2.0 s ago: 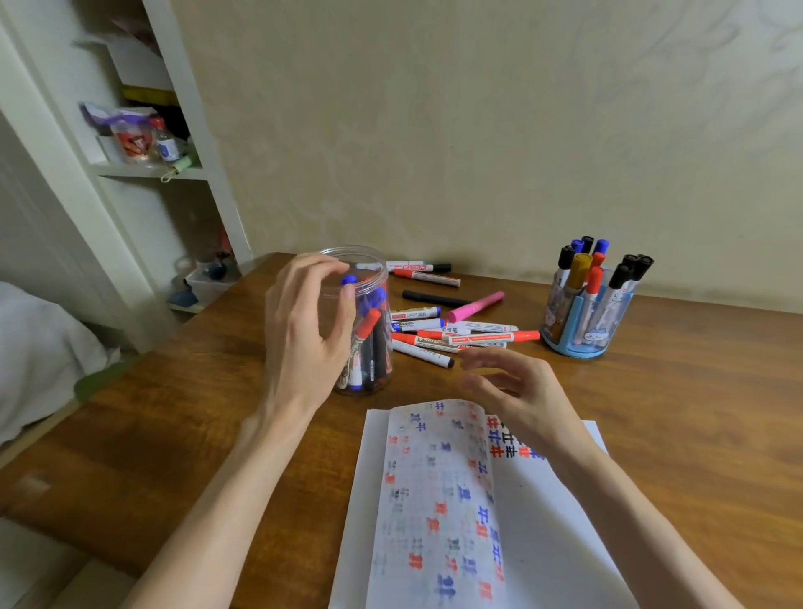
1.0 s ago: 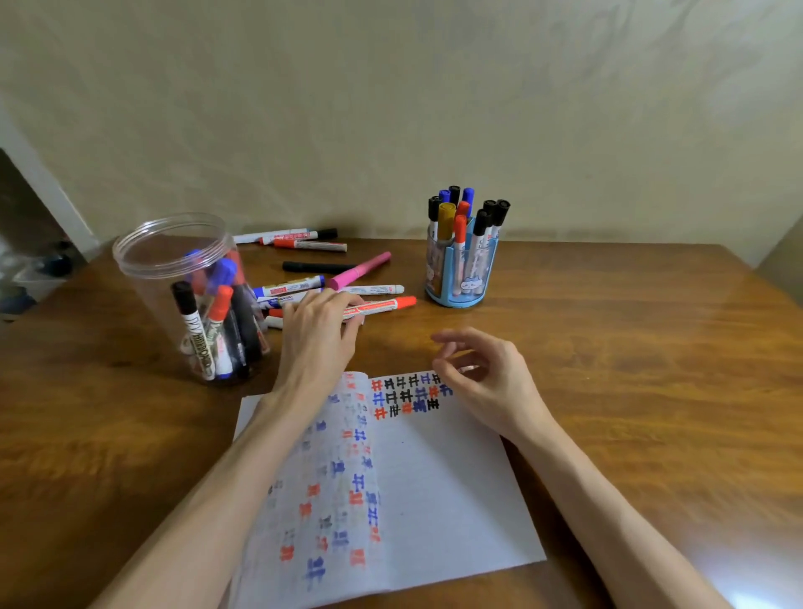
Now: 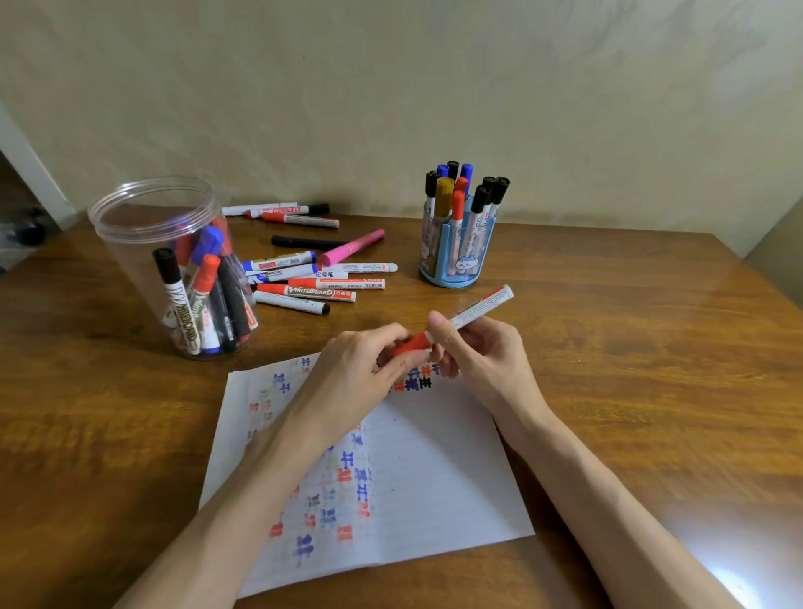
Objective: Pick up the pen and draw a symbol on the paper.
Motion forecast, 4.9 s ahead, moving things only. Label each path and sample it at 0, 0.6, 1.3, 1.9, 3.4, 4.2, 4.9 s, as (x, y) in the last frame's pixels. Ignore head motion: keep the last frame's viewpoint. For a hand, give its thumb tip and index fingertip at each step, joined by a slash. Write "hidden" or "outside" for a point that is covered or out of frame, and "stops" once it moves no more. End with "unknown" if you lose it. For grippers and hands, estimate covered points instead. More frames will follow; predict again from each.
red-capped whiteboard marker: (452, 323) (459, 321) (449, 331) (412, 334) (438, 327) (434, 330) (432, 331)
left hand: (427, 356)/(422, 350) (415, 343)/(400, 380) (430, 367)/(421, 356) (384, 372)/(385, 363) (358, 362)/(359, 345) stops
right hand: (435, 317)/(434, 345) (436, 317)/(430, 346) (424, 328)/(426, 347) (388, 325)/(392, 354) (410, 337)/(409, 344) (406, 339)/(409, 348) (402, 339)/(403, 349)

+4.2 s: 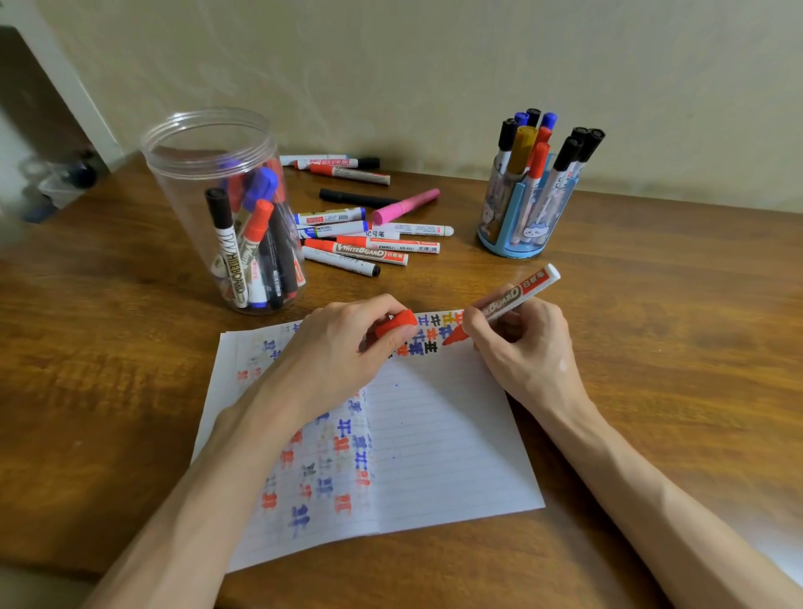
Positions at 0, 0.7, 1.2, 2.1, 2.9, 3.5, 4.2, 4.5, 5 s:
red-capped whiteboard marker: (502, 303) (500, 304) (503, 302) (511, 299) (457, 303) (447, 320) (427, 303) (281, 304) outside
left hand: (417, 328)/(412, 316) (417, 330)/(412, 317) (417, 330)/(412, 319) (412, 334)/(415, 309) (413, 328)/(413, 299) (404, 323)/(412, 301) (406, 294)/(404, 279) (261, 287)/(263, 263) outside
right hand: (468, 310)/(471, 320) (464, 310)/(465, 320) (468, 308)/(471, 321) (476, 309)/(476, 320) (476, 287)/(458, 300) (452, 326)/(448, 312) (440, 322)/(432, 302) (325, 382)/(302, 326) outside

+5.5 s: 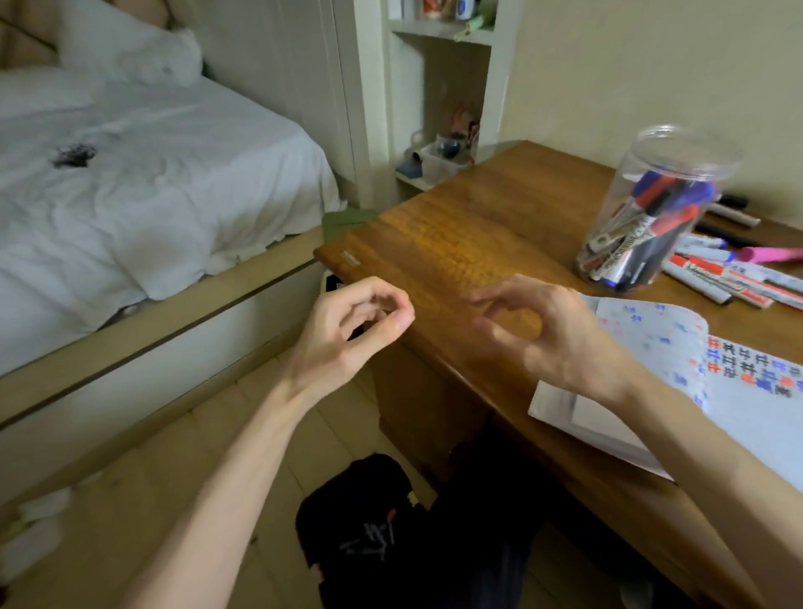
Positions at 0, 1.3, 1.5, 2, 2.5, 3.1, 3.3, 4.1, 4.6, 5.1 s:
white marker with black cap and end: (691, 280) (717, 291) (773, 303) outside outside outside outside outside outside outside
left hand: (411, 315)/(415, 315) (719, 305)/(740, 284) (787, 316)/(800, 307) outside outside outside outside (798, 351)/(801, 333) stops
right hand: (482, 319)/(471, 299) outside outside outside outside outside outside outside outside outside

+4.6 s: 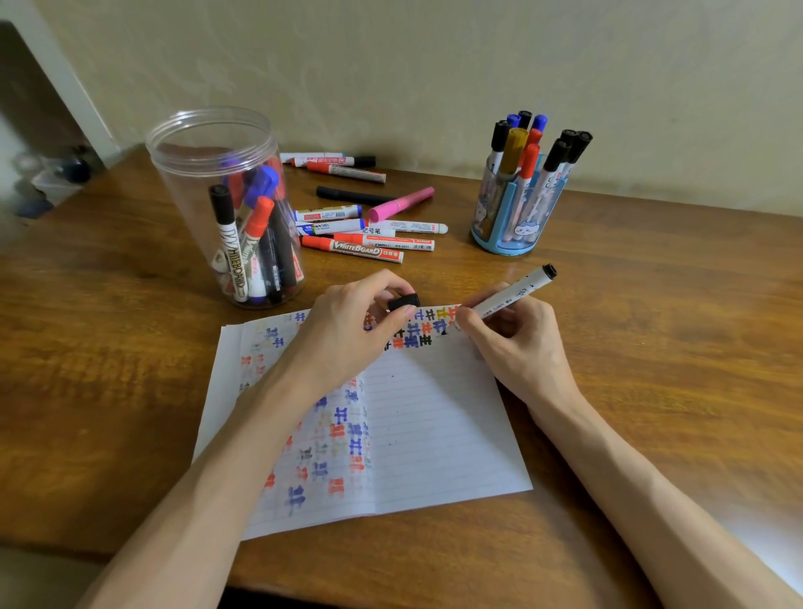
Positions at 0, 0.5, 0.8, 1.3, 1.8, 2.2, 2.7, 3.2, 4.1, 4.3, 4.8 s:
white marker with black cap and end: (504, 296) (502, 297) (496, 300) (500, 298) (501, 298) (518, 290) (471, 301) (454, 313) (431, 295) (395, 308) outside
left hand: (411, 307)/(412, 288) (411, 306)/(412, 288) (412, 308)/(412, 290) (413, 309)/(413, 291) (413, 309)/(413, 291) (419, 326)/(420, 300) (419, 316)/(424, 295) (407, 305)/(416, 293) (405, 274)/(410, 262) (376, 269)/(366, 233) outside
right hand: (461, 311)/(464, 317) (458, 315)/(463, 318) (454, 314)/(457, 319) (457, 313)/(460, 317) (460, 312)/(460, 317) (476, 295)/(480, 293) (479, 289)/(454, 293) (466, 324)/(463, 310) (446, 312)/(442, 305) (410, 342)/(404, 318) (154, 448)/(127, 411)

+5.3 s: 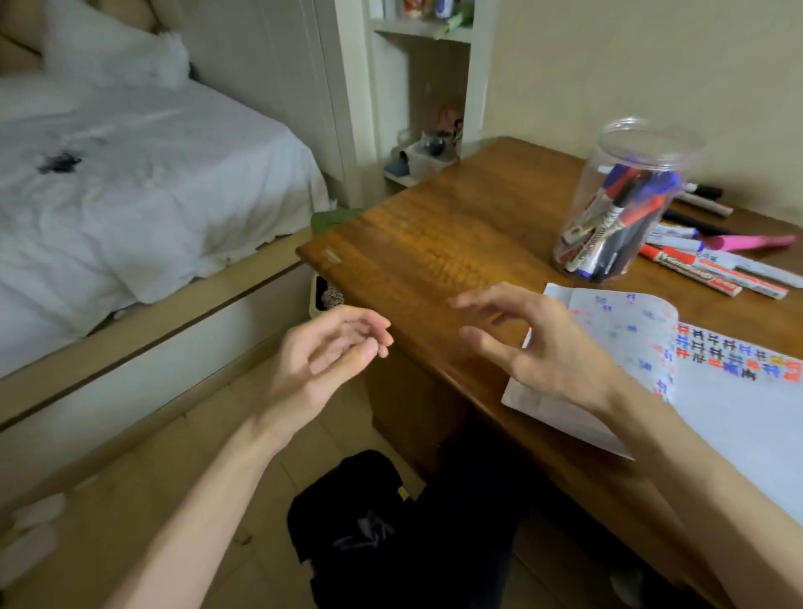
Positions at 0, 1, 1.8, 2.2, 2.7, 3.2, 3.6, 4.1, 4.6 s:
red-capped whiteboard marker: (726, 272) (726, 272) outside outside outside outside outside outside outside
red-capped whiteboard marker: (689, 270) (689, 270) (790, 282) outside stops
left hand: (379, 344)/(390, 329) (750, 304)/(766, 279) outside (788, 354)/outside (797, 352)/(790, 365) outside outside outside outside
right hand: (469, 329)/(459, 304) (797, 357)/(796, 332) outside outside outside outside outside outside outside

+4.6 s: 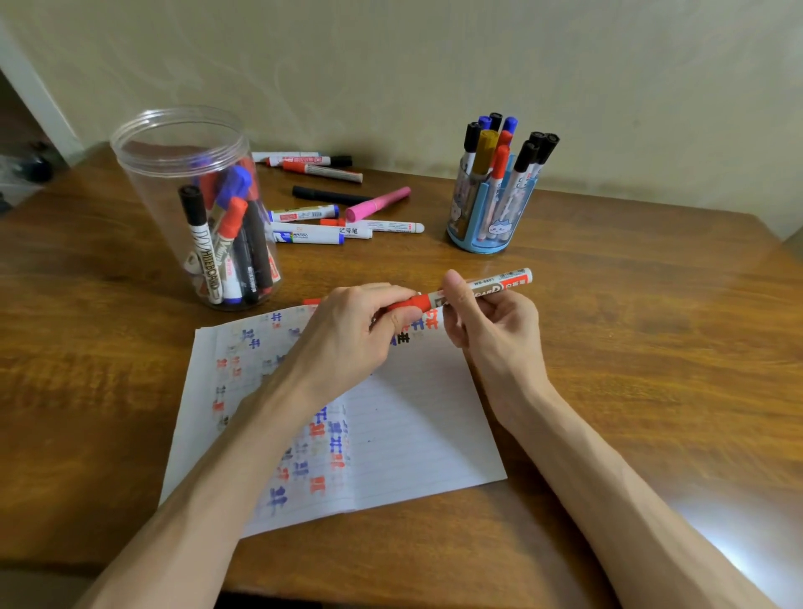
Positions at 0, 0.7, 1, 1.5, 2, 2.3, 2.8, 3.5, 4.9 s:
red-capped whiteboard marker: (462, 293) (488, 292) (485, 292) (467, 298) (471, 296) (475, 297) (469, 302) (472, 300) (477, 289)
left hand: (418, 308)/(424, 292) (383, 287)/(384, 281) (375, 289)/(375, 280) (377, 294)/(378, 285) (378, 296)/(377, 284) (378, 297)/(377, 285) (378, 298)/(377, 284) (380, 299)/(379, 285) (393, 327)/(398, 300)
right hand: (451, 275)/(441, 308) (456, 289)/(455, 300) (449, 297)/(444, 305) (433, 302)/(431, 313) (436, 301)/(435, 311) (441, 303)/(441, 313) (431, 308)/(432, 318) (435, 307)/(437, 316) (443, 290)/(448, 294)

